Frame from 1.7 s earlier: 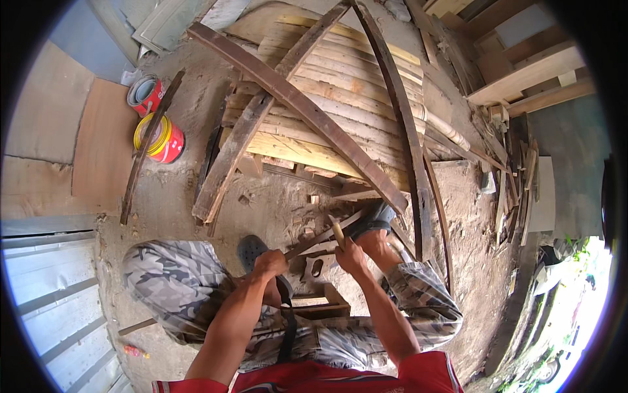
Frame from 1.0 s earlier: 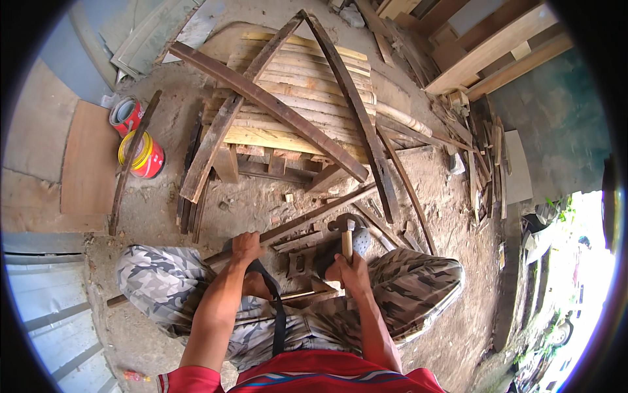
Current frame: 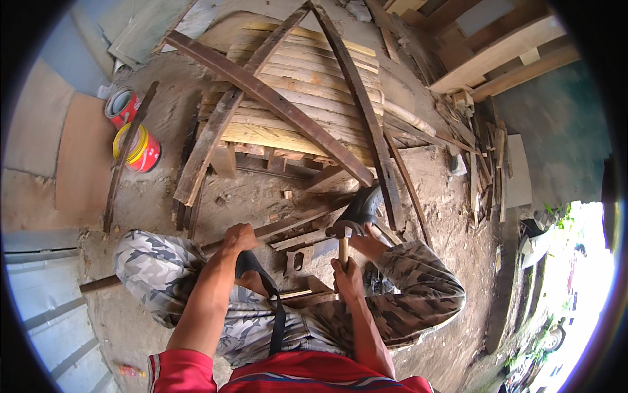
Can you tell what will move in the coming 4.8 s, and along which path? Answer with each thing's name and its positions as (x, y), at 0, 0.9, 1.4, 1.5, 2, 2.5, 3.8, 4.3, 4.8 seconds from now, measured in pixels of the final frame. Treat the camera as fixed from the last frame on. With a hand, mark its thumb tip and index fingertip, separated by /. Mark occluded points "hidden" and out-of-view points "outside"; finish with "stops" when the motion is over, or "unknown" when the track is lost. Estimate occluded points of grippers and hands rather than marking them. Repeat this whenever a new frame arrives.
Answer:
claw hammer with wooden handle: (343, 250) (322, 225) (335, 234) (323, 241) (316, 236) (323, 221) (345, 226) (335, 239) (319, 252)
long thin wooden strip: (240, 239) (236, 249) (238, 249) (240, 248) (243, 260) stops
left hand: (258, 244)/(246, 240) (252, 252)/(246, 249) (253, 251)/(247, 248) (255, 253)/(248, 251) (255, 263)/(249, 261) (254, 264)/(246, 261) (255, 262)/(246, 260) (259, 264)/(249, 260) (258, 262)/(251, 258)
right hand: (334, 262)/(338, 269) (311, 233)/(317, 235) (323, 239)/(327, 241) (315, 249)/(320, 251) (311, 246)/(317, 246) (318, 235)/(324, 236) (334, 231)/(340, 234) (324, 242)/(330, 235) (316, 254)/(323, 245)

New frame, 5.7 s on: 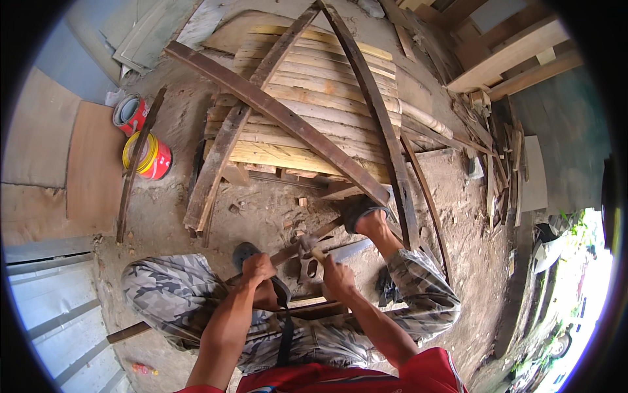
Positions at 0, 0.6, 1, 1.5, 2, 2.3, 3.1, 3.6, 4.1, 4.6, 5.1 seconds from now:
claw hammer with wooden handle: (319, 255) (307, 274) (326, 250) (348, 247) (341, 256) (351, 242) (349, 257) (346, 256) (333, 249) (327, 231) (319, 257)
long thin wooden strip: (257, 268) (256, 268) (253, 268) (256, 267) (258, 270) (252, 264) (248, 247) (238, 251) (225, 238) (224, 238) (235, 233)
left hand: (272, 272)/(266, 269) (268, 271)/(261, 267) (269, 272)/(261, 268) (269, 271)/(265, 267) (272, 272)/(267, 268) (266, 264)/(260, 260) (263, 250)/(253, 242) (252, 258)/(239, 252) (241, 244)/(230, 238) (242, 246)/(231, 238) (246, 241)/(241, 232)
right hand: (322, 267)/(325, 262) (320, 272)/(320, 269) (320, 258)/(328, 253) (335, 248)/(338, 250) (330, 252)/(332, 251) (339, 248)/(347, 255) (339, 268)/(343, 276) (336, 265)/(341, 273) (324, 256)/(332, 264) (318, 232)/(326, 237) (311, 269)/(324, 267)

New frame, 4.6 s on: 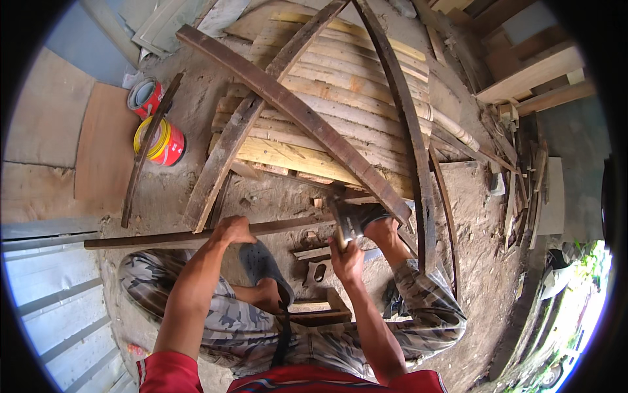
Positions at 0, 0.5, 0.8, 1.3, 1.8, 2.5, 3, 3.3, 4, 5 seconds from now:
claw hammer with wooden handle: (341, 238) (329, 266) (301, 321) (310, 341) (335, 307) (353, 293) (350, 299) (347, 298) (361, 300) (339, 248)
long thin wooden strip: (234, 232) (245, 229) (256, 256) (238, 260) (256, 211) (244, 213) (244, 214) (245, 219) (250, 215) (246, 227)
short dark wooden stick: (145, 145) (145, 145) (145, 145) (145, 145) (145, 145) (146, 130) (184, 189) stops
left hand: (251, 242)/(241, 232) (255, 238)/(251, 228) (262, 269)/(252, 254) (241, 274)/(233, 254) (266, 227)/(268, 202) (247, 216)/(252, 203) (256, 224)/(254, 212) (263, 228)/(257, 216) (251, 225)/(250, 212) (264, 238)/(257, 222)
right hand: (332, 238)/(339, 243) (319, 277)/(333, 276) (291, 341)/(302, 324) (303, 359)/(301, 330) (323, 324)/(334, 326) (341, 304)/(346, 317) (339, 311)/(346, 319) (336, 310)/(344, 319) (347, 312)/(349, 321) (331, 258)/(338, 271)

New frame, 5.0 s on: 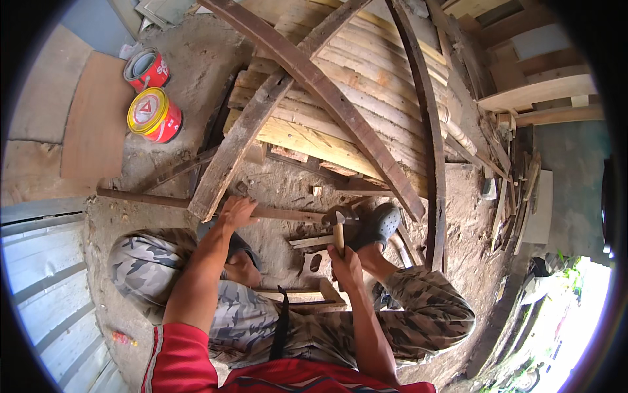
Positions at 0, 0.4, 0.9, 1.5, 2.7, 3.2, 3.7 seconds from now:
claw hammer with wooden handle: (339, 237) (331, 231) (326, 232) (328, 233) (341, 237) (331, 233) (362, 259)
left hand: (258, 222)/(251, 204) (256, 219)/(247, 208) (252, 224)/(249, 216) (252, 219)/(248, 212) (253, 221)/(249, 215) (251, 225)/(246, 219) (258, 211)/(259, 195)
right hand: (331, 246)/(335, 259) (322, 241)/(329, 245) (321, 241)/(328, 245) (323, 241)/(329, 244) (329, 235)/(333, 236) (325, 241)/(328, 244) (351, 269)/(355, 277)

